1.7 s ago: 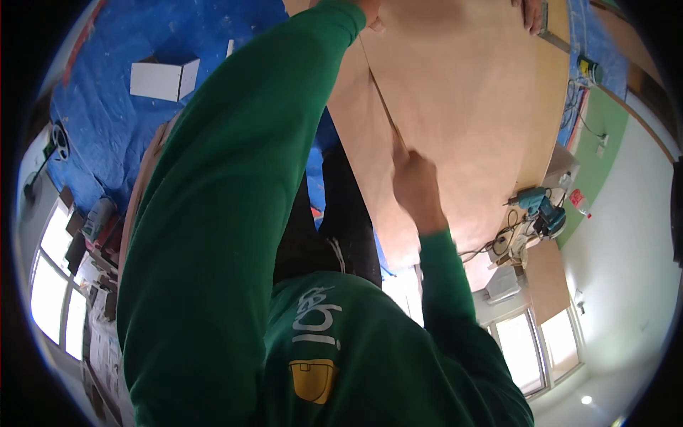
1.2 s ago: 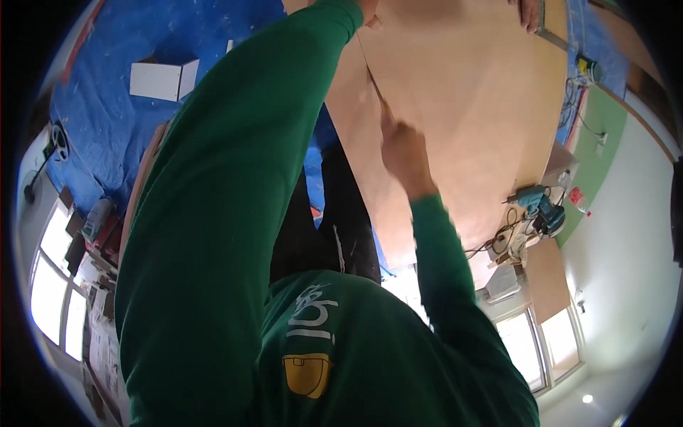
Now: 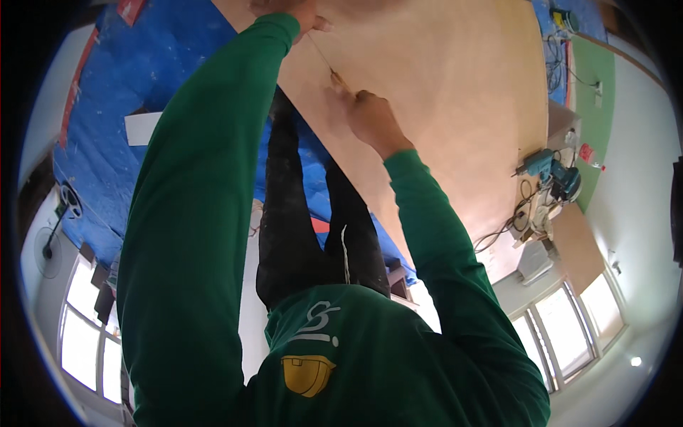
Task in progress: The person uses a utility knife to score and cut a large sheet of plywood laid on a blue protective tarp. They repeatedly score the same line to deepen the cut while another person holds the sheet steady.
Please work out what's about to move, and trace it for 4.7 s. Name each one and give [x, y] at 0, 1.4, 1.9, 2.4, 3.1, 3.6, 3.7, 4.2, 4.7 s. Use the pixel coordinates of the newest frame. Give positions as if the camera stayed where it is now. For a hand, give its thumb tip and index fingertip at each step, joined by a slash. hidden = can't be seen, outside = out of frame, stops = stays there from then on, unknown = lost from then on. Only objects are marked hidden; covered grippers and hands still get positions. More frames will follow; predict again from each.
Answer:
yellow-handled utility knife with long blade: [338, 82] [364, 105] stops
left hand: [325, 22]/outside outside/[256, 423] [238, 293]/[233, 287] [231, 281]/[227, 276] [227, 273]/[222, 270] [298, 270]/[299, 258] [295, 268]/[293, 259] [285, 277]/[280, 270] [293, 297]/[288, 289]

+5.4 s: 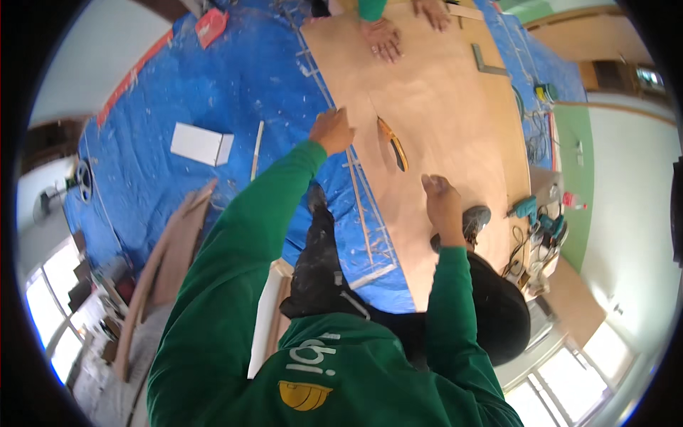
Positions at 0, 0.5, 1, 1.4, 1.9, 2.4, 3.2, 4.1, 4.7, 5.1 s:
yellow-handled utility knife with long blade: [392, 143] [387, 129] [409, 164] [414, 176] [407, 166] [400, 151] [415, 183] [405, 160] [387, 137] [404, 165]
left hand: [355, 131]/[343, 110] [376, 98]/[362, 60] [371, 99]/[357, 60] [372, 102]/[358, 62] [373, 100]/[359, 61] [375, 101]/[363, 61] [372, 105]/[359, 64] [373, 99]/[360, 60] [377, 105]/[369, 64] [376, 94]/[377, 61]
right hand: [427, 180]/[434, 180] [393, 137]/[393, 153] [416, 178]/[421, 195] [419, 193]/[421, 196] [411, 181]/[414, 188] [402, 162]/[410, 179] [415, 194]/[421, 208] [409, 172]/[416, 187] [389, 140]/[396, 155] [412, 177]/[417, 185]

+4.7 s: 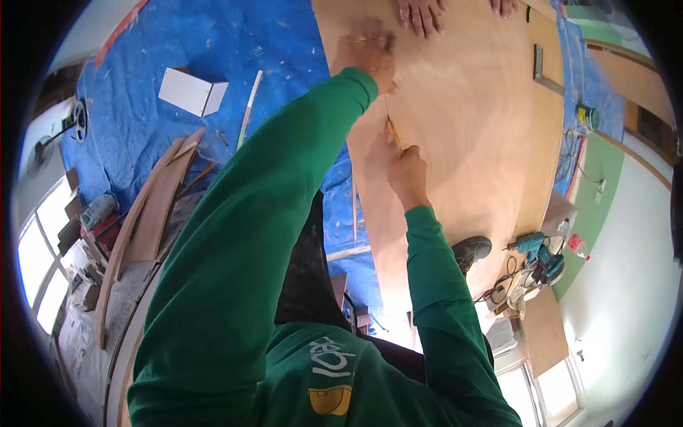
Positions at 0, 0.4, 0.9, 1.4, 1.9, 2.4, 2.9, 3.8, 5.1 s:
yellow-handled utility knife with long blade: [393, 133] [404, 183] [401, 153] [399, 141] [399, 142] [398, 142] [400, 144] [403, 144] [408, 190]
left hand: [392, 86]/[393, 29] [393, 72]/[403, 29] [400, 93]/[413, 39] unknown
right hand: [395, 138]/[401, 155] [409, 200]/[413, 207] [402, 166]/[409, 174] [400, 159]/[407, 167] [398, 156]/[406, 169] [397, 159]/[405, 171] [395, 160]/[404, 170] [404, 162]/[403, 168] [411, 206]/[411, 222]

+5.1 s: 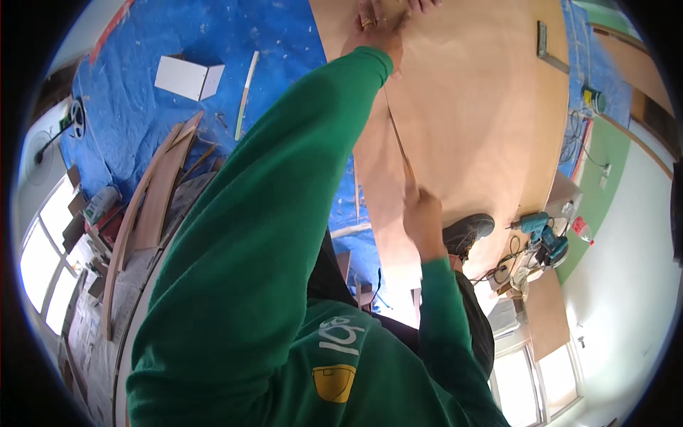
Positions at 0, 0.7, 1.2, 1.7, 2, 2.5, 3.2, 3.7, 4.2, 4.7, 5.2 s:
yellow-handled utility knife with long blade: [408, 167] [417, 212] [416, 201] [409, 178] [402, 142] [406, 179] [399, 130] [401, 138] [405, 172] [409, 200] [413, 218]
left hand: [391, 56]/[404, 5] [396, 71]/[399, 9] unknown
right hand: [410, 183]/[411, 199] [418, 232]/[417, 239] [416, 223]/[415, 223] [413, 197]/[411, 214] [400, 158]/[401, 171] [405, 199]/[407, 208] [399, 138]/[402, 158] [402, 155]/[402, 174] [401, 184]/[405, 197] [405, 217]/[409, 226] [413, 235]/[416, 245]

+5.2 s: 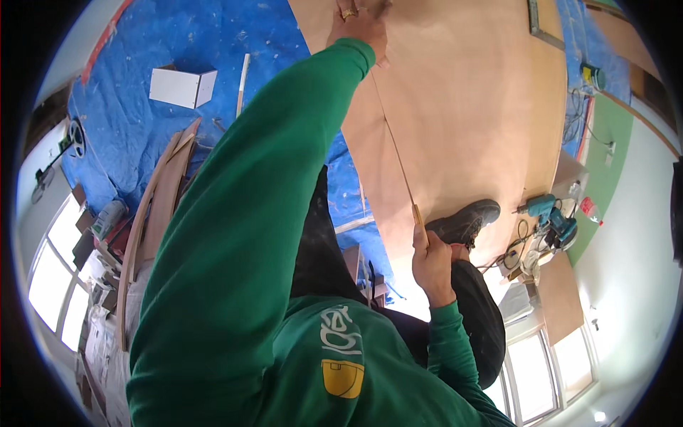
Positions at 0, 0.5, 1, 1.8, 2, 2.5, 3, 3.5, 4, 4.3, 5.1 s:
yellow-handled utility knife with long blade: [415, 209] [382, 123] [384, 116] [386, 120] [387, 124] [392, 118] [405, 157] [411, 188] [414, 203] [400, 141] [411, 196]
left hand: [384, 57]/outside [378, 53]/[390, 0] [413, 35]/[400, 3] [430, 44]/[414, 9] [421, 55]/[403, 11] [380, 79]/[373, 19] unknown
right hand: [415, 226]/[419, 236] [386, 136]/[390, 148] [380, 128]/[384, 134] [388, 129]/[393, 137] [389, 127]/[392, 137] [394, 136]/[396, 129] [406, 180]/[406, 161] [411, 210]/[410, 190] [417, 224]/[416, 200] [398, 159]/[402, 150] [408, 214]/[410, 207]

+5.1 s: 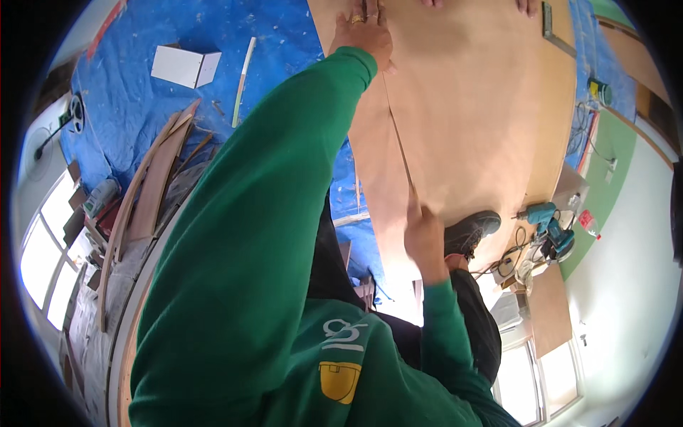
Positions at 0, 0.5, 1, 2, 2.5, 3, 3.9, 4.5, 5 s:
yellow-handled utility knife with long blade: [412, 190] [417, 204] [420, 209] [415, 195] [414, 179] [410, 165] [410, 139] [405, 131] [410, 151]
right hand: [407, 208]/[410, 201] [416, 223]/[417, 195] [417, 226]/[417, 220] [418, 219]/[414, 193] [415, 202]/[415, 175] [409, 180]/[412, 158] [411, 164]/[413, 145] [408, 154]/[410, 138] [407, 166]/[410, 164]

